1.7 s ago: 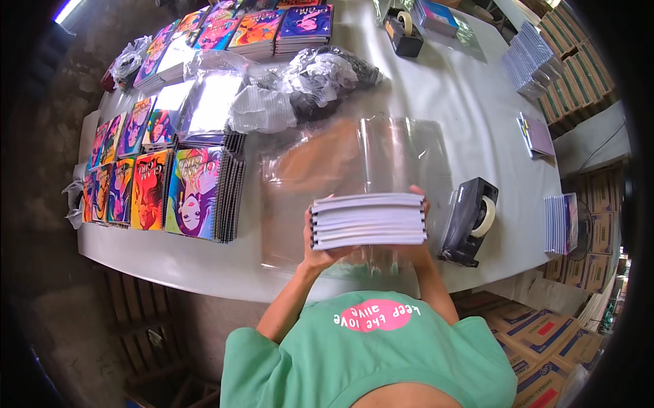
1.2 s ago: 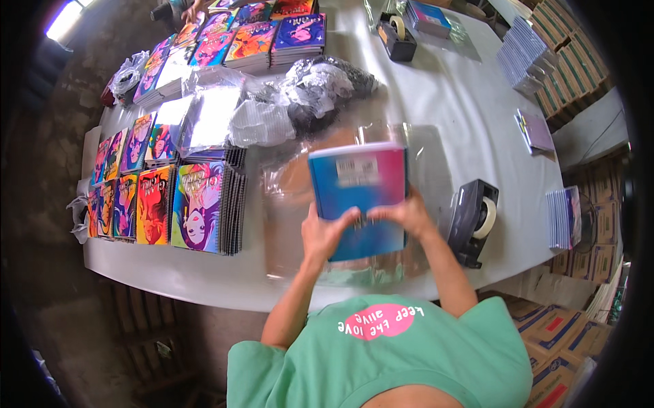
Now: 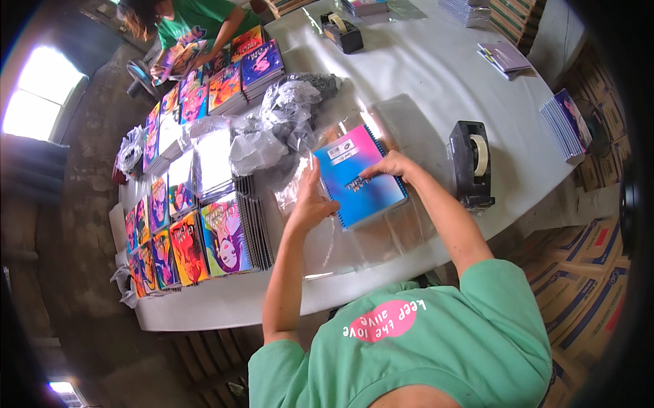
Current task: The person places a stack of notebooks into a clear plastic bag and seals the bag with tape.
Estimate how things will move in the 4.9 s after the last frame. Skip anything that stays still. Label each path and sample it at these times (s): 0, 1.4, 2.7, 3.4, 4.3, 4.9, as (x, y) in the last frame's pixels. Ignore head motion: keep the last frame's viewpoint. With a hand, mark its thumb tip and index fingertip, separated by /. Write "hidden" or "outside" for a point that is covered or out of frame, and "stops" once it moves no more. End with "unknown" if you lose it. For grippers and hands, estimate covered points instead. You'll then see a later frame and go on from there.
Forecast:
left hand: (338, 203)/(314, 157) (354, 205)/(345, 176) (362, 200)/(365, 181) (379, 199)/(353, 149) (352, 190)/(344, 157) (349, 187)/(342, 155)
right hand: (362, 177)/(368, 173) (416, 170)/(432, 165) (346, 129)/(313, 112) (363, 178)/(358, 174) (406, 248)/(408, 227) (489, 205)/(491, 202)

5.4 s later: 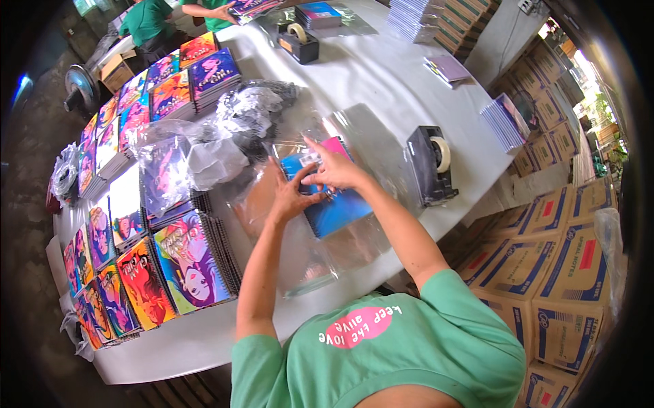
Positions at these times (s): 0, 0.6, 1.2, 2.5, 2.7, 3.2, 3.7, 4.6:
stack of spiral notebooks: (326, 188) (327, 190) (336, 218) (338, 210) (346, 208) (348, 205) (348, 206) (337, 207)
clear plastic bag: (326, 192) (325, 186) (336, 221) (340, 221) (348, 217) (347, 219) (347, 219) (334, 210)
left hand: (323, 198)/(309, 163) (340, 234)/(258, 191) (330, 246)/(284, 228) (329, 273)/(340, 221) (327, 270)/(344, 219) (321, 277)/(343, 222) (322, 274)/(352, 223) (336, 218)/(328, 203)
right hand: (308, 184)/(309, 143) (354, 194)/(365, 145) (422, 171)/(403, 133) (385, 227)/(361, 170) (343, 196)/(317, 182) (450, 174)/(454, 176) (462, 202)/(463, 202) (366, 223)/(362, 204)

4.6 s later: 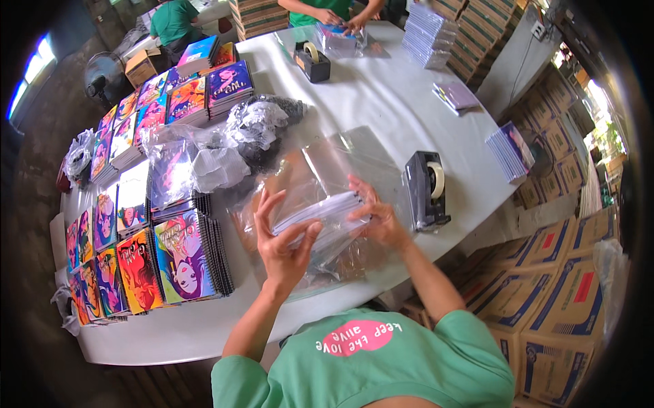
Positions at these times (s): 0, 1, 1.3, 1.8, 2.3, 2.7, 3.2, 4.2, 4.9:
stack of spiral notebooks: (320, 219) (322, 236) (322, 236) (328, 223) (331, 224) (323, 224) (327, 225) (320, 234) (319, 236)
clear plastic bag: (320, 222) (311, 213) (320, 226) (321, 228) (322, 224) (318, 225) (324, 228) (323, 239) (322, 247)
left hand: (320, 230)/(313, 215) (277, 165)/(280, 159) (310, 224)/(299, 213) (312, 249)/(321, 233) (314, 249)/(323, 248) (312, 251)/(319, 252) (313, 254)/(319, 248) (305, 277)/(282, 240) (311, 295)/(281, 267)
right hand: (351, 239)/(349, 221) (325, 214)/(318, 203) (332, 208)/(332, 203) (341, 234)/(330, 230) (438, 203)/(431, 211) (442, 245)/(444, 248) (327, 244)/(326, 262) (341, 252)/(339, 216) (360, 267)/(362, 219)

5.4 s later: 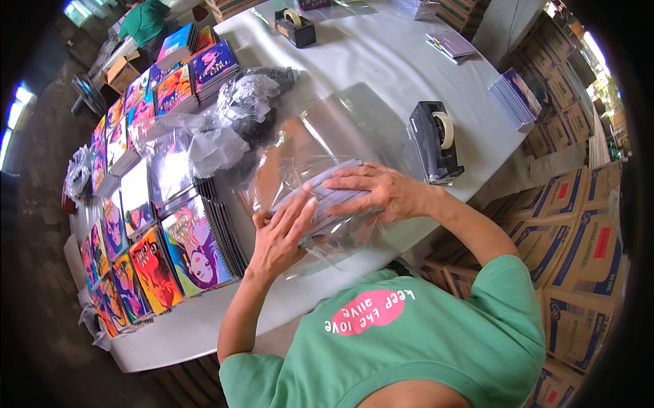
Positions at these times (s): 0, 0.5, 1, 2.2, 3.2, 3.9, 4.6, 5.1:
clear plastic bag: (327, 206) (321, 209) (324, 207) (331, 201) (319, 202) (321, 192) (319, 186) (325, 195)
left hand: (315, 240)/(319, 206) (290, 304)/(252, 276) (309, 255)/(333, 205) (297, 257)/(338, 202) (355, 236)/(339, 219) (332, 207)/(310, 194) (307, 171)/(280, 150) (308, 188)/(299, 178)
right hand: (366, 230)/(331, 214) (370, 248)/(332, 216) (377, 230)/(336, 210) (467, 175)/(462, 178) (354, 209)/(329, 203) (358, 215)/(351, 172) (332, 179)/(329, 169) (332, 180)/(324, 175)

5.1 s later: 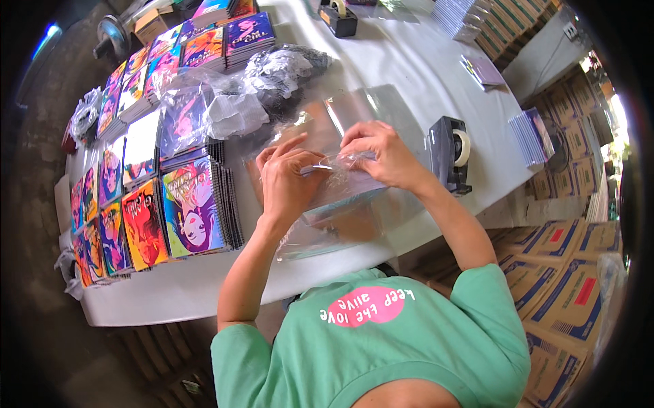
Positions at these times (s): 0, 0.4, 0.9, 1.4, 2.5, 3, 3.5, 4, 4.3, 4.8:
stack of spiral notebooks: (342, 189) (339, 182) (343, 179) (342, 178) (339, 187) (480, 145) (557, 121) (533, 128) (528, 134) (523, 135)
clear plastic bag: (340, 181) (338, 182) (343, 179) (342, 178) (339, 187) (480, 145) (557, 121) (533, 128) (528, 134) (523, 135)
left hand: (325, 170)/(319, 158) (331, 205)/(343, 177) (331, 205)/(346, 202) (334, 206)/(345, 205) (281, 191)/(285, 152) (368, 147)/(362, 120) (553, 117)/(552, 114) (522, 104)/(515, 102) (521, 110)/(515, 108) (504, 106)/(499, 109)
right hand: (351, 168)/(345, 161) (370, 199)/(355, 194) (464, 173)/(457, 181) (466, 213)/(466, 215) (391, 207)/(386, 226) (543, 211)/(524, 176) (577, 151)/(578, 151) (555, 156)/(553, 148) (537, 161)/(532, 152) (534, 165)/(529, 157)

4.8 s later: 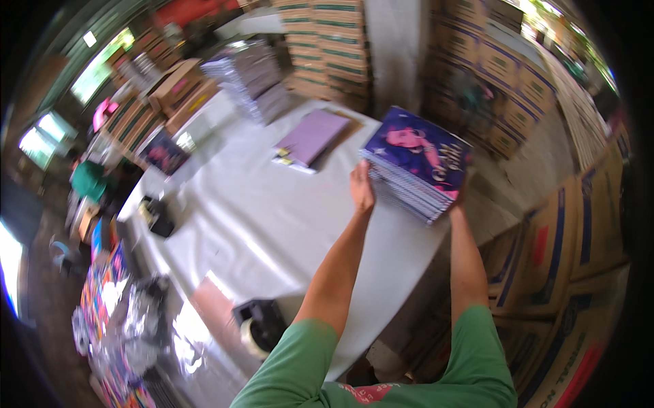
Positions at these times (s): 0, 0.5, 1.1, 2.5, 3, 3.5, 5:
left hand: (352, 163)/(358, 164) outside outside outside outside outside outside
right hand: (459, 173)/(448, 166) (216, 358)/(205, 336) outside outside outside outside outside

